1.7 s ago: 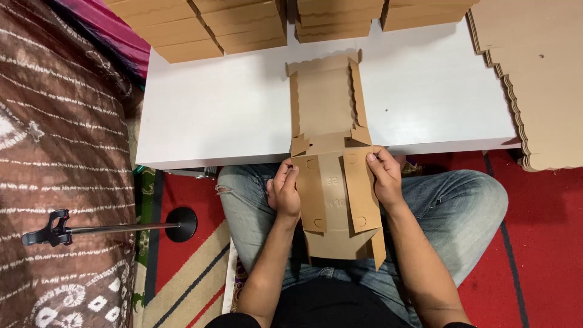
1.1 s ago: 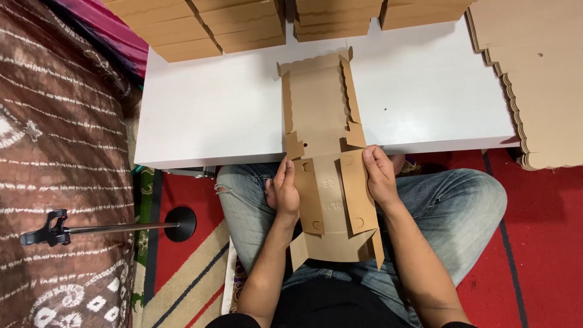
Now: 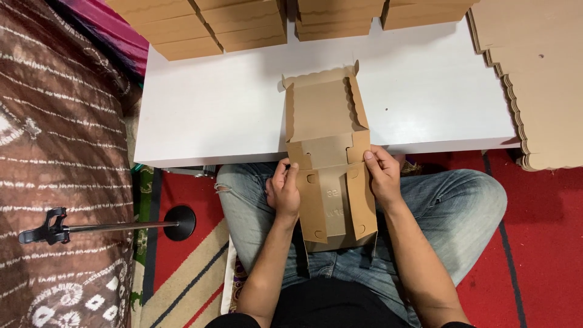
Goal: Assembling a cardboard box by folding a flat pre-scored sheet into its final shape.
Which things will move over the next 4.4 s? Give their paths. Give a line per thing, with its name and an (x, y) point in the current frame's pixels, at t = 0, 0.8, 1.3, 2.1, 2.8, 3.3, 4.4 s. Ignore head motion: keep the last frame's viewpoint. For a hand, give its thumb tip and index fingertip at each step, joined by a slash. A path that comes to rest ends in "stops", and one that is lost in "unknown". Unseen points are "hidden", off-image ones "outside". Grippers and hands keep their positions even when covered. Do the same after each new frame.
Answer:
brown die-cut cardboard box blank: (328, 159) (331, 165) (334, 166) (335, 168) (334, 165) (333, 163) (331, 175)
left hand: (296, 163)/(293, 162) (304, 161)/(299, 149) (294, 169)/(283, 147) (300, 169)/(288, 153) (301, 169)/(290, 163) (293, 166)/(291, 168) (293, 166)/(299, 180)
right hand: (371, 151)/(361, 152) (374, 154)/(372, 145) (375, 157)/(379, 143) (376, 164)/(392, 138) (370, 160)/(384, 136) (374, 157)/(367, 159) (379, 160)/(374, 165)

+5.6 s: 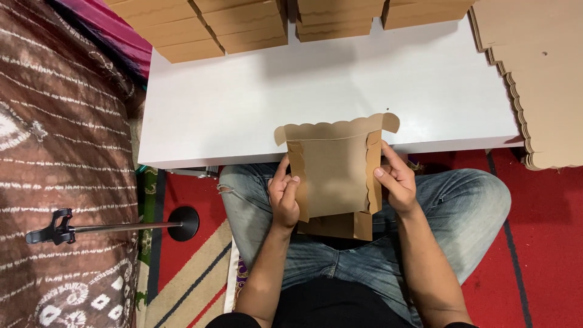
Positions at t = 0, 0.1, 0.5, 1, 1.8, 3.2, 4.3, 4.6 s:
brown die-cut cardboard box blank: (334, 182) (335, 182) (335, 184) (336, 186) (328, 192) (339, 216) (329, 199) (325, 186)
left hand: (295, 181)/(291, 159) (296, 172)/(297, 157) (293, 169)/(296, 155) (294, 176)/(288, 147) (278, 162)/(278, 155) (299, 170)/(297, 177) (276, 165)/(285, 182) (273, 167)/(282, 179)
right hand: (380, 169)/(381, 144) (379, 169)/(378, 144) (387, 162)/(375, 170) (377, 175)/(380, 144) (369, 185)/(371, 144) (390, 163)/(380, 151) (368, 184)/(375, 141) (371, 172)/(366, 152)

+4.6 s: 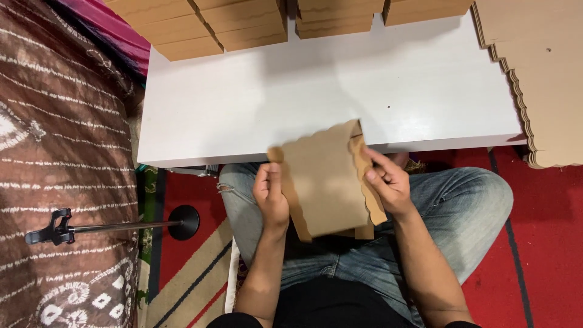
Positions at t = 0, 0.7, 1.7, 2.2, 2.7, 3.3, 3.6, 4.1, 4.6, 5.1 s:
brown die-cut cardboard box blank: (325, 185) (320, 164) (341, 160) (337, 171) (331, 168) (350, 158) (340, 154) (351, 145) (350, 133) (352, 120)
left hand: (272, 166)/(282, 178) (272, 167)/(282, 181) (305, 176)/(313, 180) (296, 168)/(309, 173) (289, 176)/(296, 193) (312, 174)/(307, 199) (296, 172)/(296, 196) (303, 172)/(301, 201) stops
right hand: (371, 171)/(366, 150) (367, 179)/(366, 195) (396, 166)/(383, 178) (384, 168)/(381, 185) (383, 172)/(384, 191) (409, 162)/(391, 181) (386, 171)/(379, 190) (401, 165)/(393, 185) stops

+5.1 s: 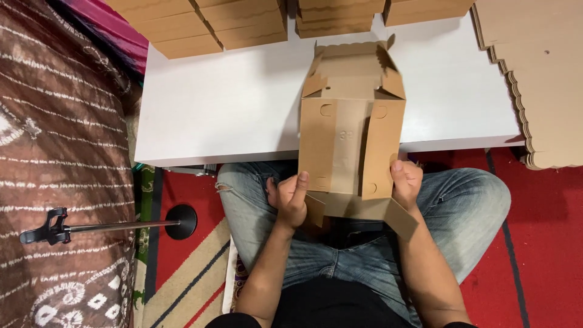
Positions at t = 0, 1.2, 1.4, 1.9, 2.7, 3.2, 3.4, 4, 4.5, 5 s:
brown die-cut cardboard box blank: (351, 118) (333, 111) (332, 110) (331, 115) (346, 119) (368, 128) (385, 126) (387, 116) (367, 103) (364, 101)
left hand: (305, 172)/(301, 198) (287, 178)/(300, 201) (291, 186)/(294, 205) (284, 182)/(295, 200) (284, 182)/(292, 201) (263, 169)/(282, 166) (292, 170)/(296, 170) (290, 158)/(288, 157) (280, 137)/(261, 118) (281, 125)/(275, 111)
right hand: (397, 161)/(393, 188) (373, 187)/(371, 206) (379, 184)/(372, 205) (376, 202)/(368, 209) (378, 161)/(371, 179) (363, 190)/(361, 202) (349, 185)/(350, 201) (342, 163)/(340, 186) (353, 156)/(351, 143) (350, 141)/(363, 116)

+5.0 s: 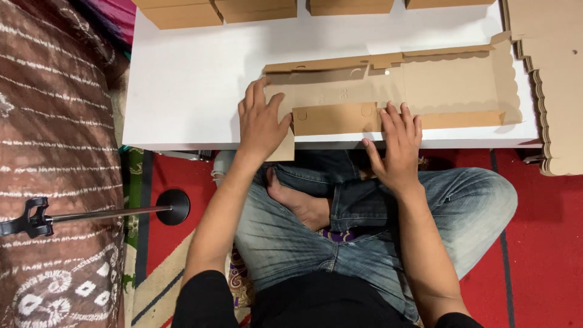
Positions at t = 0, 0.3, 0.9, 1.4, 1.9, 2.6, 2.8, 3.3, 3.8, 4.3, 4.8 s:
brown die-cut cardboard box blank: (383, 94) (383, 93) (385, 91) (388, 92) (387, 92) (388, 92) (390, 92) (395, 93) (394, 94) (393, 96) (401, 102)
left hand: (289, 115)/(282, 98) (292, 92)/(289, 77) (301, 69)/(299, 54) (302, 76)/(296, 42) (301, 78)/(287, 37) (302, 77)/(285, 32) (295, 77)/(294, 19) (343, 60)/(317, 34) (339, 87)/(328, 53) (315, 81)/(308, 55) (320, 85)/(314, 56)
right hand: (364, 137)/(381, 111) (369, 142)/(390, 115) (362, 150)/(360, 153) (362, 151)/(362, 155) (362, 152)/(362, 156) (364, 151)/(360, 157) (361, 153)/(362, 157) (351, 163)/(361, 151) (361, 154)/(358, 151) (349, 145)/(350, 134) (330, 63)/(320, 53)

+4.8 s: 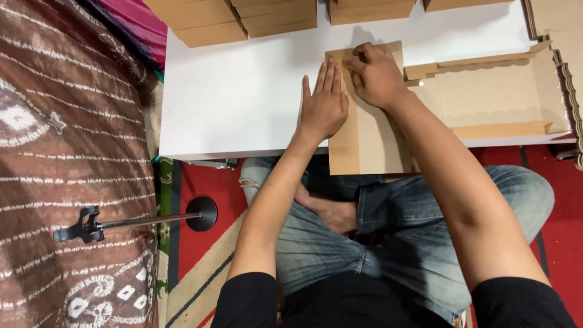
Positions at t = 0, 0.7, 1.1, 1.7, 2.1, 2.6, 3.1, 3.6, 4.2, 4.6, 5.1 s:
left hand: (344, 91)/(337, 64) (350, 101)/(339, 77) (354, 134)/(340, 110) (353, 142)/(339, 120) (346, 88)/(334, 63) (350, 114)/(336, 90) (359, 152)/(337, 124) (342, 86)/(333, 63) (347, 81)/(336, 59) (355, 108)/(339, 82) (349, 139)/(334, 114)
right hand: (354, 70)/(343, 61) (343, 58)/(350, 55) (344, 57)/(348, 54) (345, 58)/(349, 56) (345, 57)/(350, 58) stops

